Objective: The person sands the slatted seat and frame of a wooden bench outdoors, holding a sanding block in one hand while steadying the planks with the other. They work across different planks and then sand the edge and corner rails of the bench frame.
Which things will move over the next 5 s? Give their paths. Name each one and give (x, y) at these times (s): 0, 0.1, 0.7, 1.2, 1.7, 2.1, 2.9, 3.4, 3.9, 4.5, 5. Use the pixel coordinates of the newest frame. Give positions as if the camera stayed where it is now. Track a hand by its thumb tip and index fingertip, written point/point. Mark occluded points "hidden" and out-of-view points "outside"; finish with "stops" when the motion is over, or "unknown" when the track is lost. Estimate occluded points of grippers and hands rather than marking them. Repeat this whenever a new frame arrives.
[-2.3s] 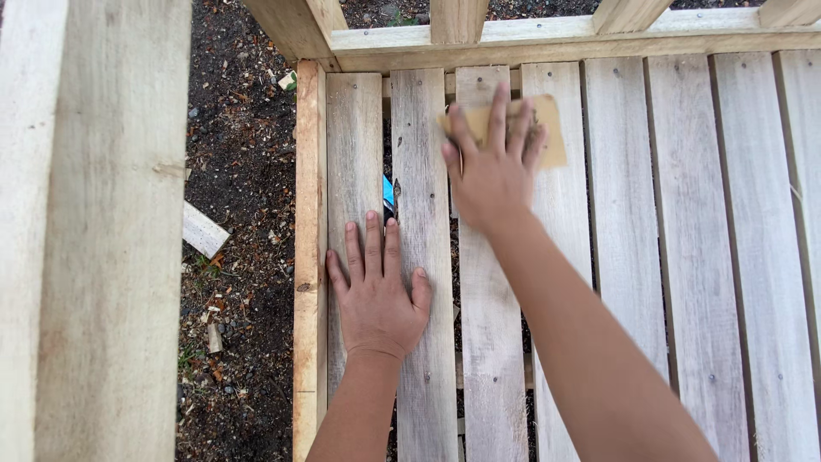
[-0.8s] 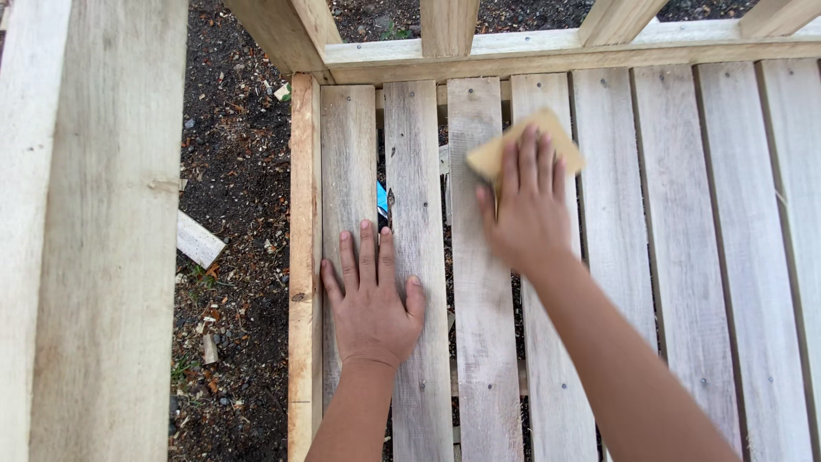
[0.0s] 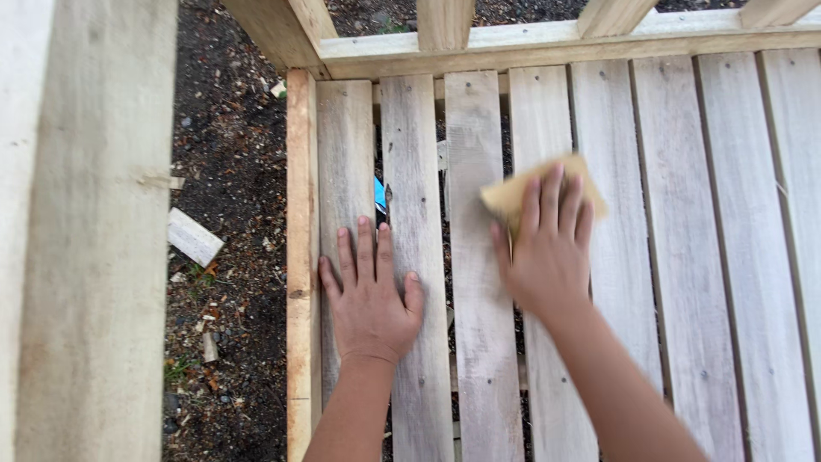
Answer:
tan sandpaper sheet: (544, 201) (549, 267) (561, 179) (528, 123) (538, 263) (543, 127) (553, 152) (500, 153) (479, 267) (462, 247) (456, 173)
right hand: (496, 227)/(540, 180) (500, 289)/(548, 239) (506, 197)/(546, 149) (477, 148)/(512, 98) (488, 290)/(530, 237) (489, 145)/(520, 100) (497, 170)/(543, 124) (446, 177)/(463, 126) (437, 304)/(445, 249) (413, 285)/(401, 234) (374, 169)/(385, 116)

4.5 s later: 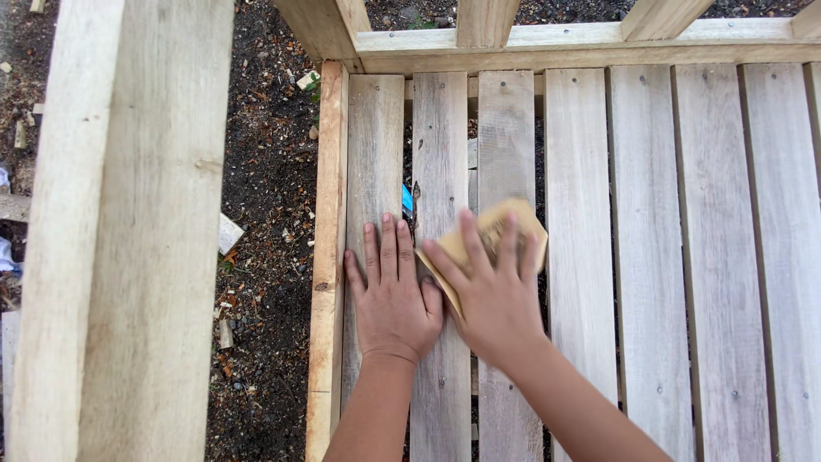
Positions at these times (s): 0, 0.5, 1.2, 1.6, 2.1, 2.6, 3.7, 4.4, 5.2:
tan sandpaper sheet: (485, 252) (481, 176) (479, 198) (484, 202) (501, 269) (486, 192) (477, 180) (454, 162) (438, 113)
left hand: (425, 279)/(395, 222) (425, 276)/(392, 223) (425, 269)/(395, 222) (423, 273)/(393, 225) (422, 270)/(393, 223) (423, 270)/(396, 221) (424, 272)/(400, 222) (422, 273)/(387, 223) (435, 265)/(382, 221)
right hand: (433, 286)/(424, 234) (399, 167)/(412, 115) (400, 193)/(414, 137) (406, 196)/(418, 142) (431, 287)/(428, 234) (425, 199)/(429, 160) (424, 212)/(456, 152) (411, 191)/(442, 130) (400, 145)/(413, 91)

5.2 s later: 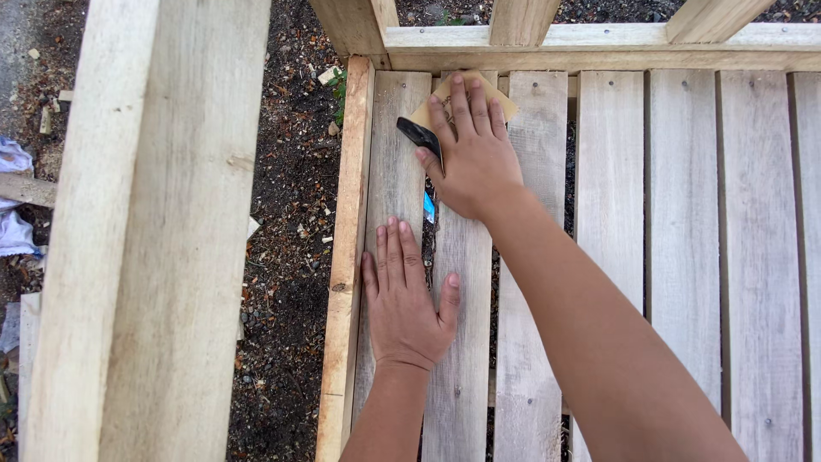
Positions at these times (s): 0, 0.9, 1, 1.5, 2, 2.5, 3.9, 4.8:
tan sandpaper sheet: (462, 115) (474, 215) (467, 176) (475, 205) (480, 223) (482, 226) (508, 244) (521, 175)
right hand: (421, 146)/(437, 91) (439, 255)/(447, 195) (434, 216)/(445, 159) (440, 244)/(456, 186) (445, 260)/(460, 205) (451, 267)/(456, 213) (469, 290)/(467, 236) (469, 200)/(484, 145)

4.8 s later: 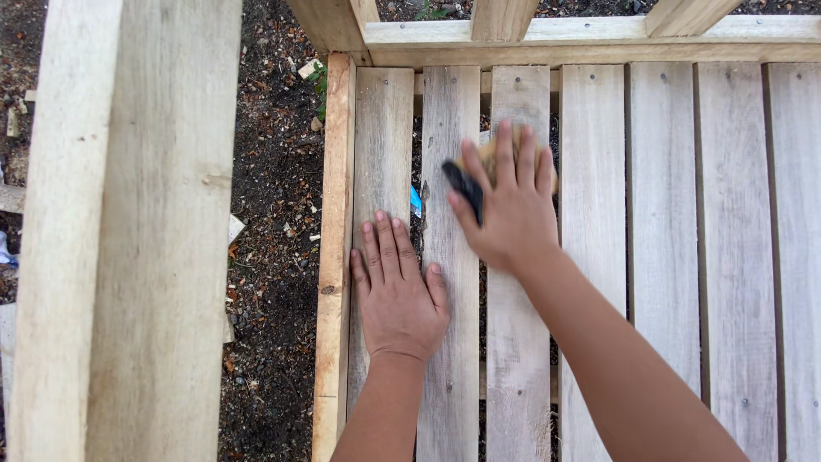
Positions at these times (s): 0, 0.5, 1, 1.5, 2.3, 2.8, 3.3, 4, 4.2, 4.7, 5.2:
tan sandpaper sheet: (504, 167) (496, 267) (492, 183) (483, 110) (454, 133) (488, 111) (485, 201) (485, 164) (488, 109) (466, 129) (465, 208)
right hand: (453, 194)/(467, 138) (453, 305)/(441, 255) (445, 220)/(438, 173) (435, 145)/(446, 92) (420, 169)/(434, 112) (442, 148)/(465, 94) (448, 233)/(464, 174) (445, 198)/(460, 143) (442, 138)/(458, 87) (431, 166)/(443, 111) (434, 249)/(432, 193)

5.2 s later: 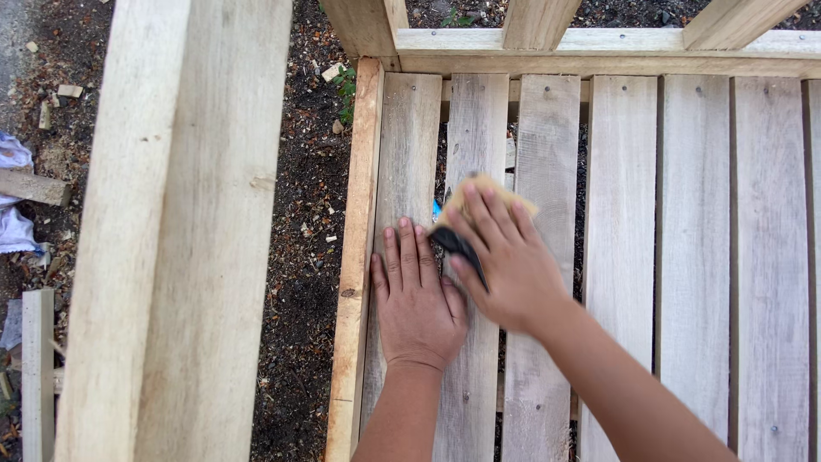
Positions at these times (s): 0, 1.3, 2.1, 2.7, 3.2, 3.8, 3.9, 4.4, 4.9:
tan sandpaper sheet: (485, 218) (470, 206) (570, 235) (579, 302) (570, 162) (573, 179) (568, 230) (570, 254) (568, 280)
right hand: (452, 258)/(451, 202) (446, 246)/(453, 188) (509, 266)/(499, 220) (507, 316)/(538, 253) (506, 245)/(502, 200) (502, 183)/(505, 152) (495, 235)/(496, 202) (501, 265)/(506, 223) (501, 293)/(506, 248)

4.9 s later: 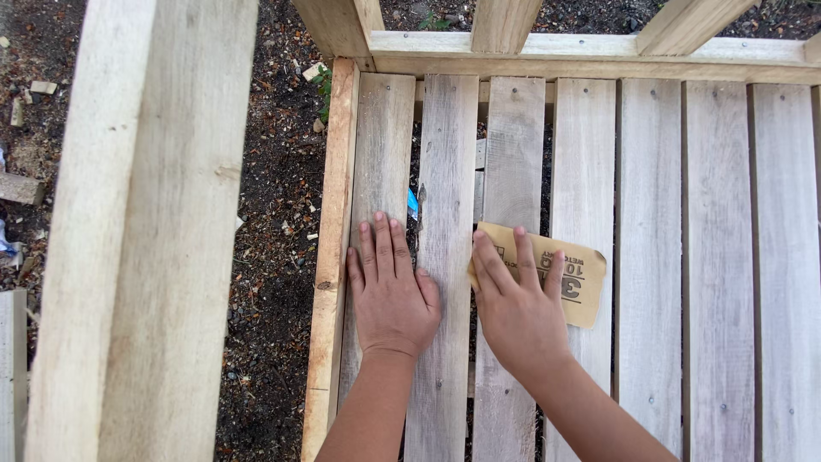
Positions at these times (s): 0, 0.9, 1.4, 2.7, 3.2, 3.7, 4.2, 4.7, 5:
tan sandpaper sheet: (538, 273) (537, 245) (546, 145) (556, 194) (551, 330) (532, 238) (501, 240) (482, 253) (480, 316)
left hand: (420, 270)/(389, 218) (418, 271)/(387, 220) (418, 272)/(387, 222) (406, 270)/(374, 221) (403, 261)/(373, 215) (429, 296)/(406, 252) (394, 318)/(367, 276) (390, 326)/(372, 283) (393, 327)/(373, 283)
right hand: (475, 286)/(480, 244) (478, 270)/(476, 225) (489, 138)/(491, 104) (503, 214)/(530, 164) (503, 346)/(522, 296) (480, 262)/(479, 218) (449, 256)/(452, 212) (427, 271)/(423, 228) (409, 323)/(416, 267)

